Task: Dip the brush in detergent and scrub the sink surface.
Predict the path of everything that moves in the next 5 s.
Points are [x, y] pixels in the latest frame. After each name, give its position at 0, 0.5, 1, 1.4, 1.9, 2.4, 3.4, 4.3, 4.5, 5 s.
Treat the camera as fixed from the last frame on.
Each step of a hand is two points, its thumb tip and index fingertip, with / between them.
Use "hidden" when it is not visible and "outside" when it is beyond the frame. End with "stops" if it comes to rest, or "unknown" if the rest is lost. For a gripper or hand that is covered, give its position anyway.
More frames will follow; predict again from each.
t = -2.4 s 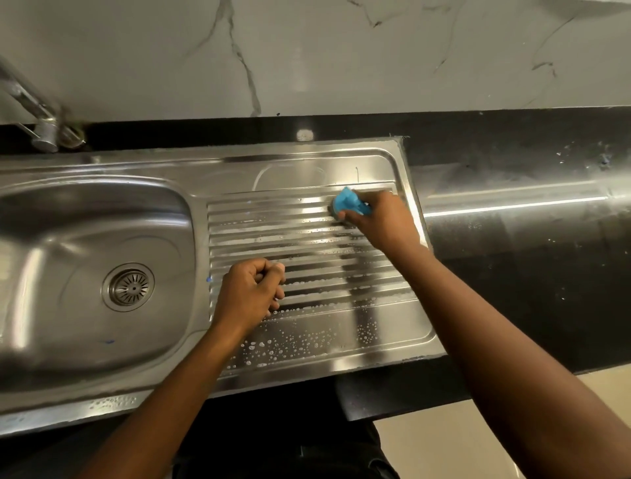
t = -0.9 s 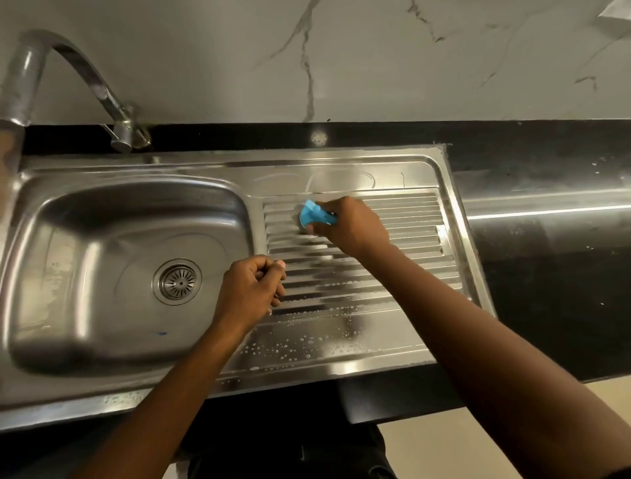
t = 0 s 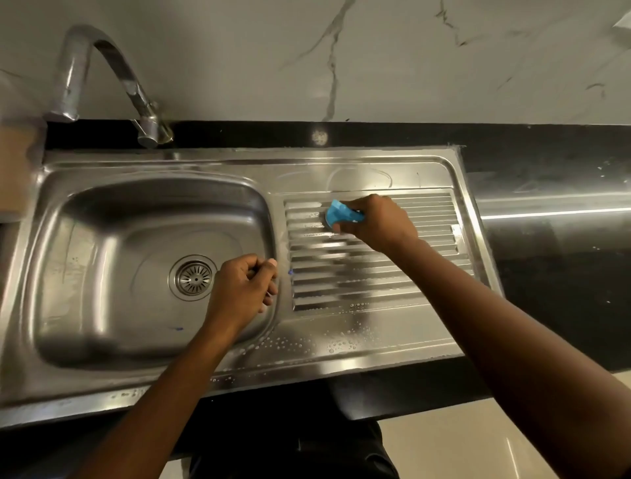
blue scrub brush: [344, 214] [294, 216] [324, 185] [333, 184] [316, 185] [349, 165] [435, 177] [438, 163] [437, 184] [417, 160]
left hand: [271, 260]/[273, 279] [264, 261]/[268, 279] [273, 257]/[276, 275] [279, 252]/[282, 271] [286, 248]/[289, 267] [309, 239]/[313, 257] [347, 241]/[351, 258] [350, 242]/[355, 259] [352, 243]/[356, 258] [335, 242]/[340, 257]
right hand: [335, 224]/[346, 206] [286, 227]/[294, 207] [315, 193]/[329, 177] [325, 194]/[337, 177] [311, 193]/[318, 176] [342, 173]/[354, 158] [427, 183]/[438, 171] [428, 168]/[439, 158] [431, 191]/[438, 179] [407, 166]/[421, 158]

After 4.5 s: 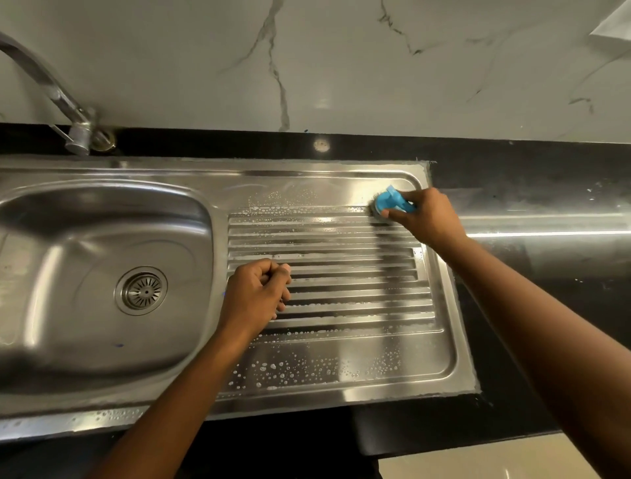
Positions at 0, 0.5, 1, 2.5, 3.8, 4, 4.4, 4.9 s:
blue scrub brush: [393, 202] [373, 176] [335, 185] [256, 196] [220, 210] [228, 245] [213, 322] [206, 262]
left hand: [284, 266]/[288, 283] [264, 265]/[269, 282] [259, 262]/[264, 279] [172, 267]/[177, 286] [121, 286]/[127, 305] [124, 291]/[128, 312] [113, 308]/[116, 330] [84, 315]/[88, 335]
right hand: [384, 211]/[398, 198] [360, 182]/[380, 174] [324, 196]/[338, 182] [245, 208]/[261, 191] [209, 223]/[228, 199] [216, 260]/[231, 239] [197, 338]/[216, 303] [192, 274]/[208, 242]

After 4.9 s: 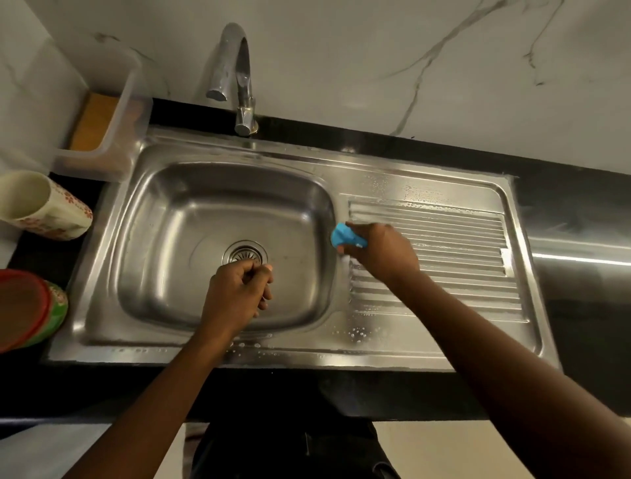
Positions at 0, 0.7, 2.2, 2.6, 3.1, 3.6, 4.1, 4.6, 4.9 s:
blue scrub brush: [348, 237] [343, 257] [182, 298] [253, 308] [231, 309] [181, 296] [264, 309] [210, 308] [287, 305]
left hand: [267, 266]/[270, 283] [256, 284]/[261, 298] [131, 280]/[135, 297] [146, 274]/[149, 289] [140, 274]/[143, 292] [147, 278]/[152, 294] [154, 276]/[159, 291] [150, 278]/[156, 294] [160, 280]/[164, 297]
right hand: [339, 245]/[347, 221] [336, 267]/[340, 243] [165, 305]/[191, 308] [242, 314]/[266, 311] [221, 313]/[245, 316] [171, 306]/[189, 309] [271, 315]/[261, 311] [213, 316]/[212, 303] [294, 312]/[299, 300]

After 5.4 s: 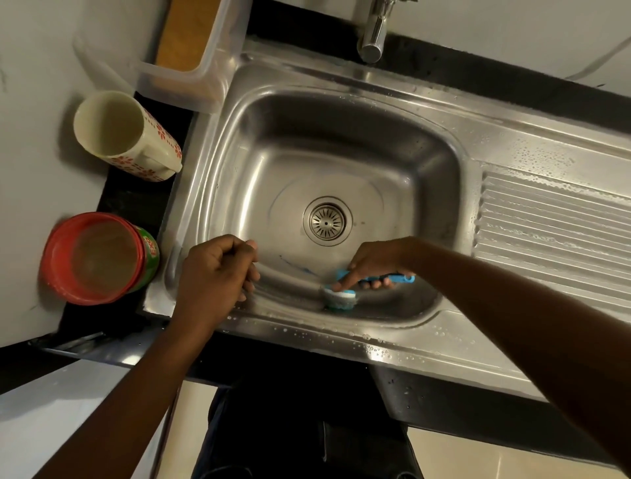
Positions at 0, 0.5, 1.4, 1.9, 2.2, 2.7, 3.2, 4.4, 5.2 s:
blue scrub brush: [347, 286] [340, 286] [64, 263] [68, 253] [178, 237] [242, 230] [236, 232] [193, 237] [220, 190]
left hand: [251, 242]/[255, 262] [231, 244]/[236, 267] [112, 317]/[130, 333] [101, 321]/[120, 338] [140, 294]/[153, 310] [185, 274]/[192, 294] [197, 270]/[202, 290] [146, 282]/[159, 304] [185, 248]/[189, 271]
right hand: [336, 290]/[361, 288] [326, 290]/[356, 288] [65, 268]/[74, 249] [68, 258]/[71, 238] [169, 237]/[183, 225] [227, 218]/[247, 239] [223, 227]/[240, 233] [184, 252]/[183, 217] [210, 202]/[222, 165]

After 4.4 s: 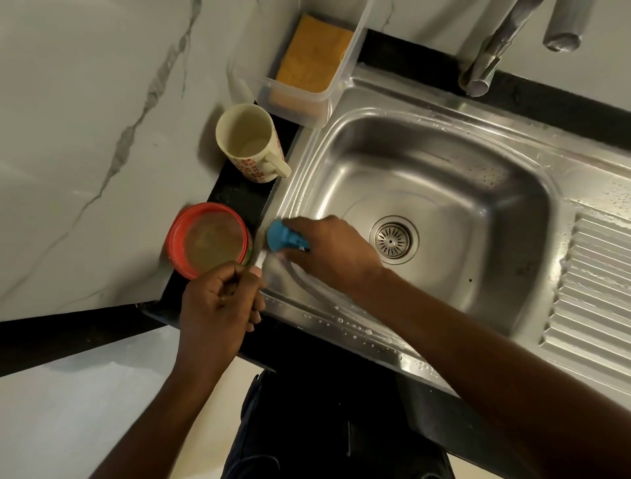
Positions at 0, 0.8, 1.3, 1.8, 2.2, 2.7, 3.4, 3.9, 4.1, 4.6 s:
blue scrub brush: [287, 237] [315, 198] [378, 95] [450, 120] [531, 149] [505, 135] [420, 115] [361, 113] [357, 110] [354, 125]
left hand: [254, 270]/[262, 291] [291, 245]/[293, 267] [339, 150]/[339, 171] [351, 176]/[353, 196] [381, 186]/[381, 209] [386, 198]/[385, 220] [359, 186]/[357, 208] [340, 189]/[342, 209] [338, 196]/[340, 217] [336, 202]/[339, 221]
right hand: [279, 249]/[281, 218] [306, 207]/[319, 176] [372, 99]/[393, 73] [442, 125]/[468, 103] [517, 150]/[543, 139] [493, 138]/[513, 129] [411, 117]/[432, 102] [350, 122]/[366, 107] [347, 118]/[358, 113] [343, 127]/[348, 135]

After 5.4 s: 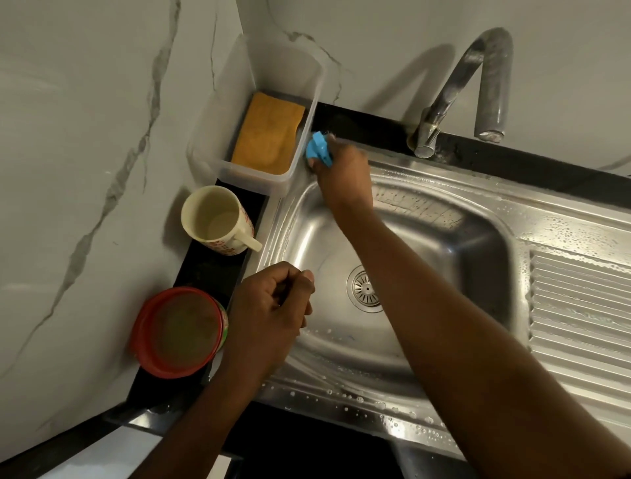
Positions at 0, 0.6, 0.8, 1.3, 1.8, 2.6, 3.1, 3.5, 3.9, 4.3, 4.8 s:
blue scrub brush: [319, 149] [351, 164] [328, 187] [312, 229] [306, 248] [303, 258] [297, 288] [294, 314] [305, 251] [295, 295] [314, 243]
left hand: [308, 273]/[311, 296] [306, 267]/[310, 288] [301, 270]/[304, 293] [300, 282]/[301, 305] [309, 286]/[308, 308] [282, 279]/[286, 301] [270, 271]/[276, 291] [267, 273]/[275, 293] [271, 276]/[277, 297] [272, 281]/[278, 301] [273, 286]/[278, 305]
right hand: [315, 156]/[324, 140] [340, 172]/[351, 155] [319, 193]/[329, 182] [319, 209]/[314, 229] [308, 231]/[308, 249] [303, 243]/[304, 262] [295, 269]/[303, 288] [290, 291]/[298, 315] [306, 231]/[309, 252] [295, 278]/[300, 295] [311, 228]/[313, 244]

